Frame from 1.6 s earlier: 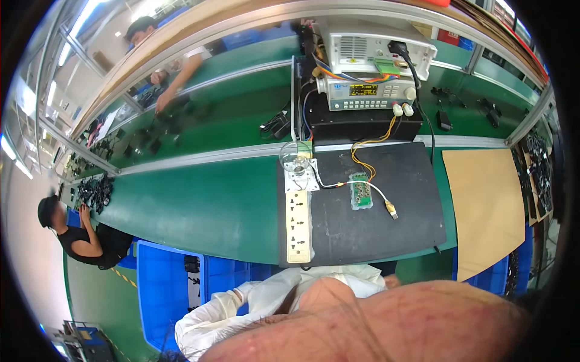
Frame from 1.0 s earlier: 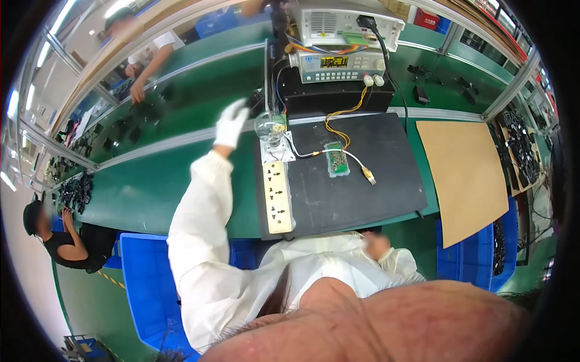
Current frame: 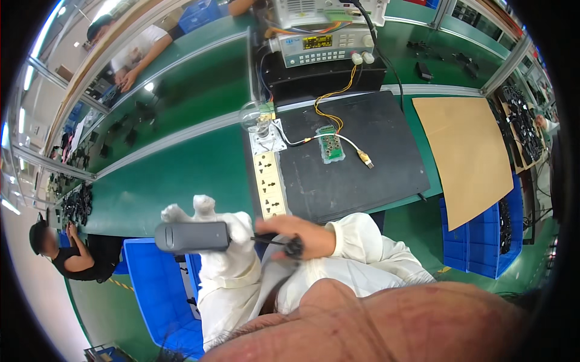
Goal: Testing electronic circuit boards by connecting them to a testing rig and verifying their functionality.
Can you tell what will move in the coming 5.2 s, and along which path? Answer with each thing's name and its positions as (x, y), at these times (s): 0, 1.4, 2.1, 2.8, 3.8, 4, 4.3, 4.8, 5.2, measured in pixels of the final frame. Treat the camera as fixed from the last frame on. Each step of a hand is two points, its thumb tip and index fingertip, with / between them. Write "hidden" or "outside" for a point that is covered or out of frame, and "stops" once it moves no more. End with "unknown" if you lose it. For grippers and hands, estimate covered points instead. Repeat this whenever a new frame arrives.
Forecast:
black power adapter with cable: (193, 236) (311, 222) (251, 167) (288, 166) (264, 167) (263, 167) (269, 169) (279, 166) (284, 162)
left hand: (225, 261)/(166, 203) (316, 235)/(311, 212) (238, 151)/(237, 145) (291, 164)/(290, 145) (256, 148)/(261, 145) (251, 145)/(258, 143) (257, 143)/(264, 144) (263, 142)/(271, 144) (262, 141)/(272, 142)
right hand: (281, 252)/(268, 220) (318, 223)/(321, 222) (314, 207)/(314, 212) (309, 214)/(310, 212) (327, 203)/(319, 204) stops

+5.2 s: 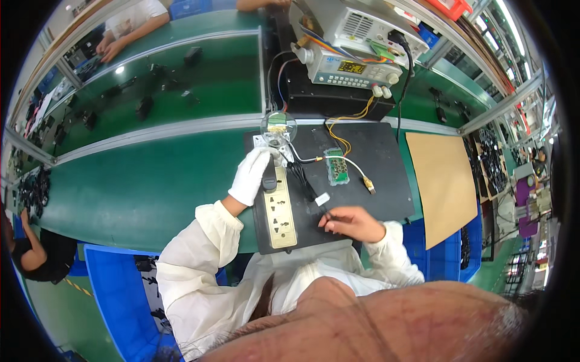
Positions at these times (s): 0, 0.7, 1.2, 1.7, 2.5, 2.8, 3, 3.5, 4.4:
black power adapter with cable: (269, 176) (271, 172) (272, 164) (271, 165) (269, 165) (270, 165) (270, 165) (275, 161) (269, 210)
left hand: (268, 154)/(276, 156) (256, 151)/(272, 157) (254, 151)/(273, 161) (254, 151)/(272, 158) (253, 151)/(271, 160) (254, 152)/(271, 161) (254, 151)/(271, 159) (273, 171)/(266, 152) (296, 228)/(292, 198)
right hand: (331, 222)/(325, 222) (346, 154)/(344, 149) (345, 160)/(345, 153) (350, 159)/(348, 152) (349, 162)/(349, 153) (348, 162)/(348, 153) (347, 163)/(349, 154) (346, 161)/(347, 154) (311, 211)/(310, 187)

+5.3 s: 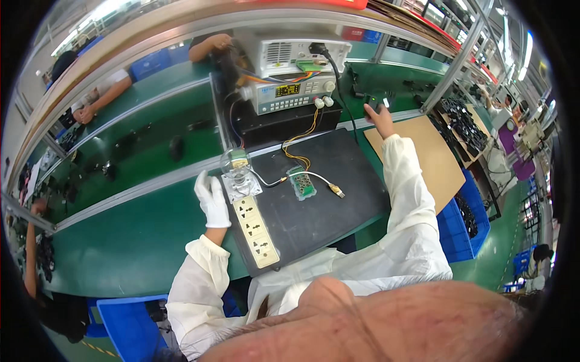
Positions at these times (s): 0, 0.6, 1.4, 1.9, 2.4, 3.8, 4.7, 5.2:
black power adapter with cable: (374, 104) (358, 94) stops
black power adapter with cable: (176, 148) (182, 174) (197, 219) (257, 236) (236, 205) (241, 198) (237, 201) (237, 201)
left hand: (219, 182)/(207, 173) (202, 148)/(196, 140) (190, 206)/(198, 197) (216, 211)/(242, 204) (217, 194)/(220, 185) (230, 185)/(241, 188) (222, 189)/(240, 190) (221, 190)/(240, 192)
right hand: (364, 105)/(368, 104) (371, 136)/(372, 122) (339, 193)/(333, 190) (297, 232)/(286, 210) (301, 214)/(297, 214) (308, 209)/(302, 209) (307, 173)/(305, 166) (309, 174)/(306, 166)

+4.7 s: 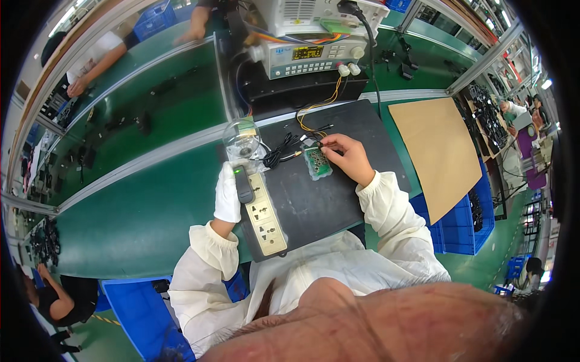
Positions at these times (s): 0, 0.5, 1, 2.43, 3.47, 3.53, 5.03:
right hand: (325, 150)/(324, 141) (329, 151)/(326, 141) (329, 152)/(327, 142) (329, 151)/(327, 143) (332, 142)/(330, 131) (333, 144)/(330, 133) (327, 139)/(323, 131)

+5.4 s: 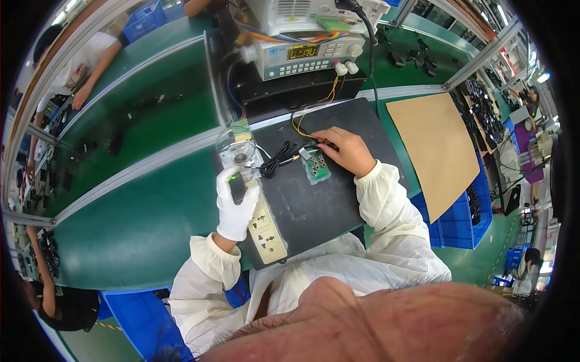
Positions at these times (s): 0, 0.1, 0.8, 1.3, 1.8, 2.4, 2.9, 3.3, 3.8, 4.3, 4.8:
black power adapter with cable: (237, 188) (237, 186) (239, 192) (238, 194) (236, 198) (241, 202) (244, 250) (261, 251) (305, 260) (409, 72) (383, 66)
right hand: (325, 145)/(318, 134) (325, 143)/(320, 133) (327, 146)/(325, 140) (322, 155)/(319, 148) (327, 146)/(325, 137) (317, 148)/(317, 145) (302, 206)/(300, 203) (287, 234)/(283, 187) (383, 174)/(384, 146) (408, 58)/(416, 55) (385, 81)/(382, 75)

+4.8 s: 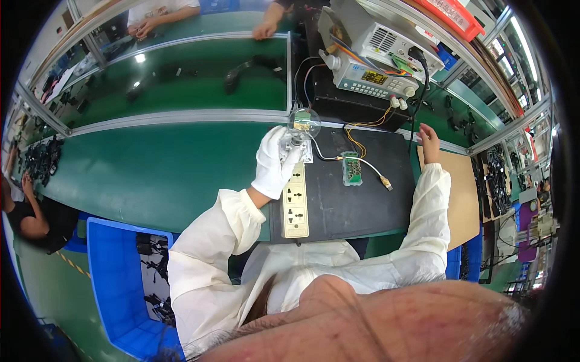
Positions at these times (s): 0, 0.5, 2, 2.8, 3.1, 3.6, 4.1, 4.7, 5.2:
black power adapter with cable: (133, 93) (133, 93) (133, 93) (133, 93) (133, 93) (129, 95) (306, 148) (375, 213) (316, 173)
left hand: (297, 151)/(285, 128) (275, 129)/(270, 114) unknown
right hand: (423, 129)/(422, 123) (404, 176)/(399, 173) (375, 212)/(371, 208) (376, 209)/(372, 205) (377, 208)/(373, 206) (373, 206)/(370, 205) (368, 207)/(366, 198) (331, 222)/(320, 211) (352, 214)/(344, 224)

